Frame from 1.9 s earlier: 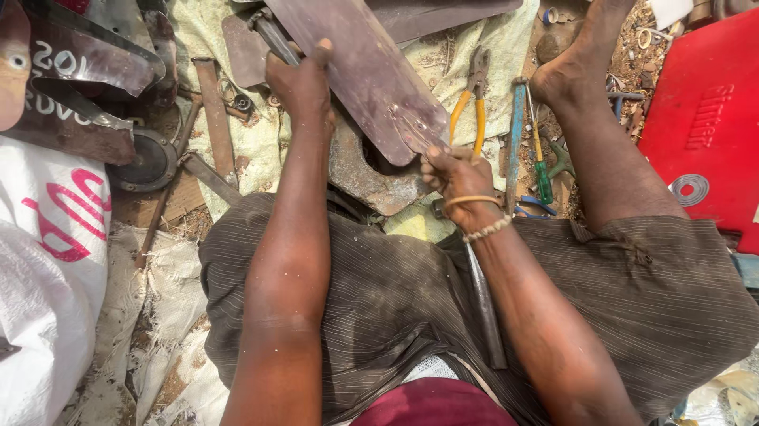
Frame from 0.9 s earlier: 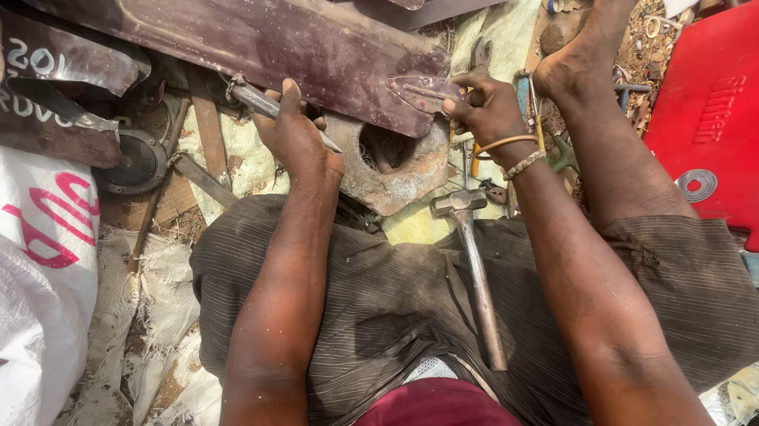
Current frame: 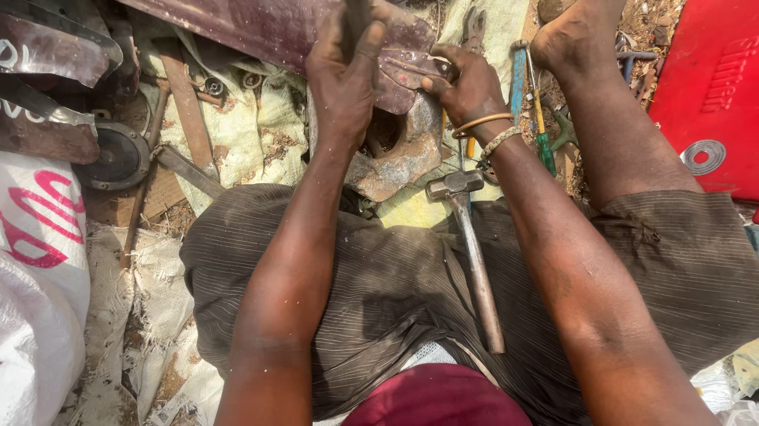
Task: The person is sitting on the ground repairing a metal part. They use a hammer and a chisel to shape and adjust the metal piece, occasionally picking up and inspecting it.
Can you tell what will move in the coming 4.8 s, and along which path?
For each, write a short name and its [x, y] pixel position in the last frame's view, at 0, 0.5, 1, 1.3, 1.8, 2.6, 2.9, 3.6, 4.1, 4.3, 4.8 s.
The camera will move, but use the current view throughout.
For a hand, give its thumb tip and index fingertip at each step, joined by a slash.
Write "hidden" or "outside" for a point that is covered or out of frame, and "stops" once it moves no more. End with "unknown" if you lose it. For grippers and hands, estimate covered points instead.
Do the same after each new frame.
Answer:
maroon metal fan blade: [267, 21] [281, 24] [291, 29] [296, 34] [296, 36] [276, 17] stops
small metal blade bracket: [409, 67] [423, 77] [423, 79] [423, 80] [420, 78] hidden hidden hidden hidden hidden hidden
pointed steel chisel: [356, 21] [411, 26] [408, 27] [410, 30] [412, 30] [444, 46] [437, 53] [445, 66] [431, 53] [450, 60] [439, 78]
steel-handled hammer: [476, 260] [476, 260] [476, 260] [476, 260] [476, 260] [474, 279] [632, 242] [730, 239] outside outside outside
left hand: [378, 38]/[371, 14] [425, 50]/[423, 29] [424, 51]/[422, 29] [425, 55]/[424, 30] [426, 57]/[423, 33] [436, 78]/[436, 39] [433, 84]/[433, 54] [442, 96]/[441, 66] [431, 99]/[428, 69] [438, 94]/[438, 61] [433, 97]/[433, 68]
right hand: [425, 89]/[434, 59] [424, 88]/[434, 59] [424, 89]/[436, 60] [424, 90]/[435, 60] [423, 89]/[435, 59] [452, 239]/[450, 230] [562, 215]/[565, 208] [599, 86]/[619, 67] [595, 130]/[620, 103] [552, 98]/[575, 69] [589, 59]/[614, 46]

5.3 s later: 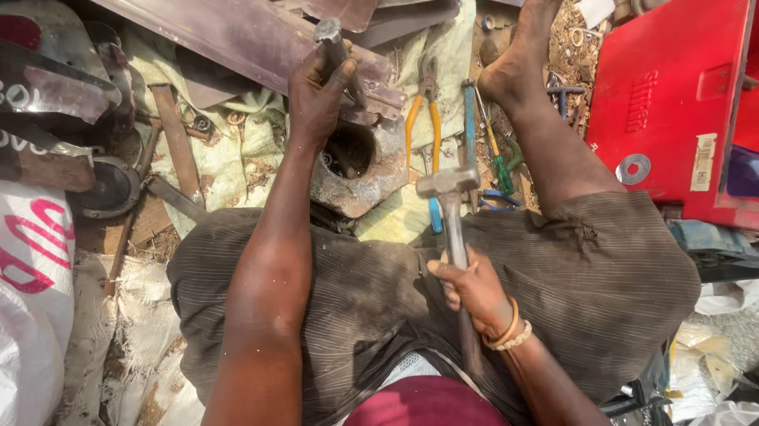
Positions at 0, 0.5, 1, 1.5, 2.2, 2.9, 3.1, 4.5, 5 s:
pointed steel chisel: [339, 59] [368, 65] [397, 79] [329, 37] [234, 167] stops
steel-handled hammer: [459, 266] [432, 283] [679, 148] [438, 285] [440, 311] [440, 311] [434, 302] [412, 303] [412, 303]
blue-handled screwdriver: [434, 206] [434, 206] [434, 206] [434, 206] [434, 206] [434, 206] [434, 206] [444, 187] [507, 174]
left hand: [356, 64]/[353, 53] [383, 87]/[382, 74] [395, 107]/[394, 77] [342, 70]/[332, 56] [365, 109]/[369, 118] [431, 172]/[423, 160] [383, 140]/[371, 113] [335, 70]/[320, 31] [348, 65]/[344, 29]
right hand: [432, 256]/[447, 257] [413, 279]/[426, 276] [490, 108]/[504, 99] [419, 288]/[429, 279] [431, 215]/[434, 211] [439, 205]/[432, 200] [428, 291]/[421, 287] [444, 201]/[457, 190] [528, 182]/[556, 168]

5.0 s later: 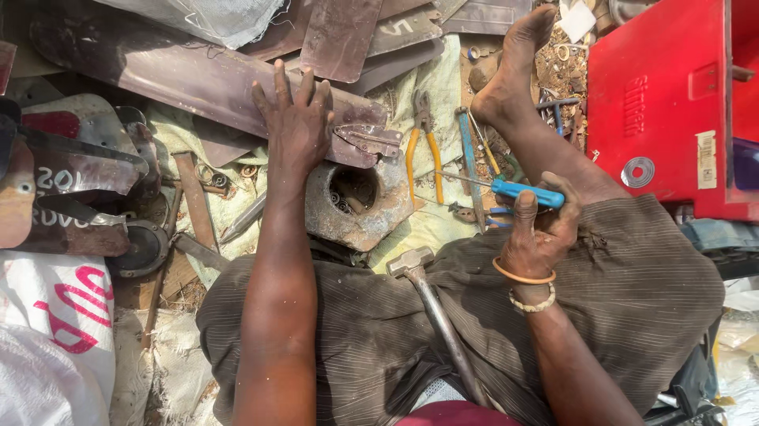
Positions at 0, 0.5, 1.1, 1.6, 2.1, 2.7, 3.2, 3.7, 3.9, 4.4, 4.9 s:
maroon metal fan blade: [208, 80] [200, 111] [192, 113] [190, 132] [206, 151] [228, 183] [228, 183] [225, 169] [242, 188] [134, 261] hidden
small metal blade bracket: [369, 140] [369, 140] [369, 140] [369, 140] [369, 140] [336, 256] outside outside outside stops
blue-handled screwdriver: [500, 187] [443, 99] [395, 91] [373, 185] [455, 195] [433, 203] [433, 210] [434, 217] stops
left hand: [339, 111]/[330, 79] [360, 116]/[339, 102] [365, 120]/[341, 112] [360, 123]/[337, 114] [376, 149]/[358, 116] [330, 273]/[326, 256] outside [243, 187]/[240, 195] [252, 216]/[241, 219] [123, 313]/[123, 319] [316, 391]/[314, 370]
right hand: [523, 190]/[549, 173] [454, 81]/[482, 50] [383, 64]/[389, 45] [362, 184]/[372, 188] [450, 193]/[459, 185] [436, 236]/[443, 229] [443, 234]/[449, 229] [459, 221]/[459, 217] [454, 219]/[455, 214] [472, 204]/[477, 200] [471, 218]/[472, 215]

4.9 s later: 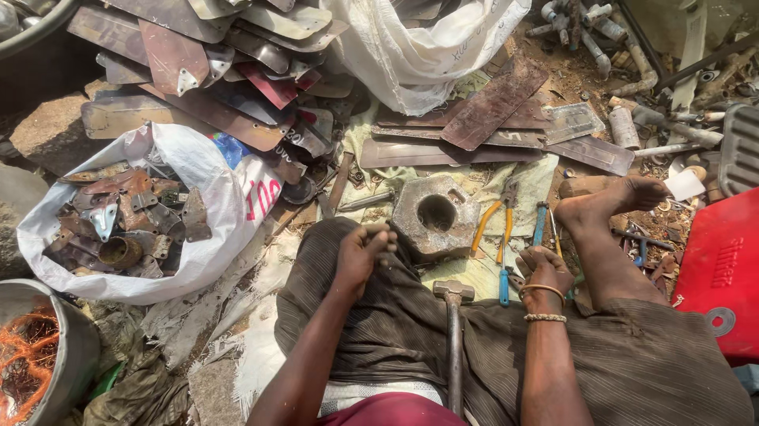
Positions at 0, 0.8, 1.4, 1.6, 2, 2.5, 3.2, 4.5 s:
rusty brown metal fan blade: [496, 104] [496, 104] [543, 87] [539, 85] [497, 96] [504, 167] [495, 185] [501, 208]
left hand: [386, 232]/[391, 226] [408, 377]/[398, 363] [493, 143]/[495, 118] [496, 116]/[493, 118] [418, 43]/[414, 67] [357, 73]/[363, 85] [403, 111]/[380, 117] [410, 188]/[396, 153]
right hand: [538, 249]/[540, 250] [634, 236]/[626, 218] [559, 275]/[563, 258] [569, 265]/[575, 243] [603, 240]/[620, 221] [633, 231]/[631, 215] [618, 242]/[619, 238] [607, 267]/[612, 264]

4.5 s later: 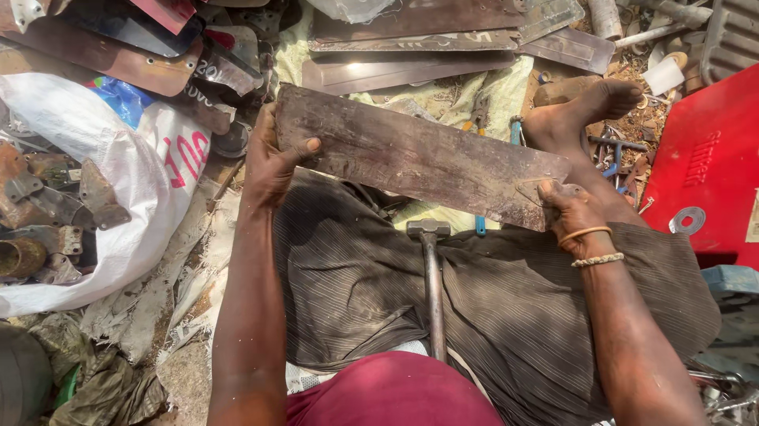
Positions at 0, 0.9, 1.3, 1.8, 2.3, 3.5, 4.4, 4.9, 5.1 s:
steel-handled hammer: [434, 288] [434, 288] [434, 288] [434, 288] [436, 269] [582, 158] [569, 118] [594, 126] [493, 149]
rusty brown metal fan blade: [421, 156] [360, 56] [360, 35] [360, 35] [350, 47] [350, 88] [355, 92] [359, 94] [361, 96]
left hand: [317, 145]/[293, 101] [327, 98]/[327, 94] [321, 96]/[332, 107] [310, 78]/[314, 82] [345, 78]/[336, 76] [372, 110]/[338, 92] [380, 118]/[343, 107] [382, 120]/[352, 114] [386, 120]/[346, 109]
right hand: [549, 189]/[554, 185] [463, 124]/[459, 125] [467, 130]/[477, 123] [475, 216]/[484, 212] [422, 268]/[445, 252] [555, 152]/[579, 136] [493, 136]/[505, 135] [552, 120]/[552, 140] [461, 188]/[468, 188]

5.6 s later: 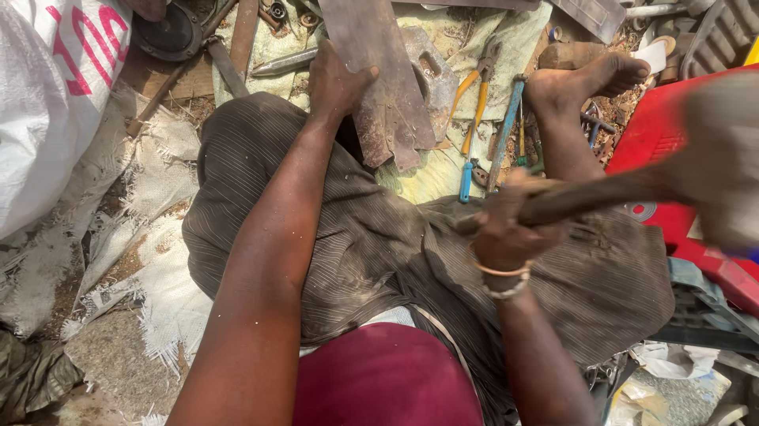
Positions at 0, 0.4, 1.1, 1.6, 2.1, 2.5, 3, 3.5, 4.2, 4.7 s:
steel-handled hammer: [617, 189] [679, 198] [556, 187] [502, 186] [475, 235] [675, 230] [474, 201] [429, 204] [470, 208] [447, 207]
left hand: [377, 73]/[322, 43] [377, 86]/[328, 55] [376, 82]/[325, 50] [379, 84]/[325, 48] [359, 67]/[340, 60] [362, 64]/[342, 42] [363, 70]/[324, 27] [369, 62]/[346, 39] [369, 61]/[344, 31] [368, 54]/[343, 25]
right hand: [532, 155]/[537, 167] [580, 185]/[582, 206] [487, 177]/[490, 198] [455, 208]/[463, 207] [447, 238]/[460, 241] [602, 212]/[616, 225] [445, 224]/[463, 234] [416, 237]/[423, 234] [447, 232]/[461, 238] [422, 223]/[435, 225]

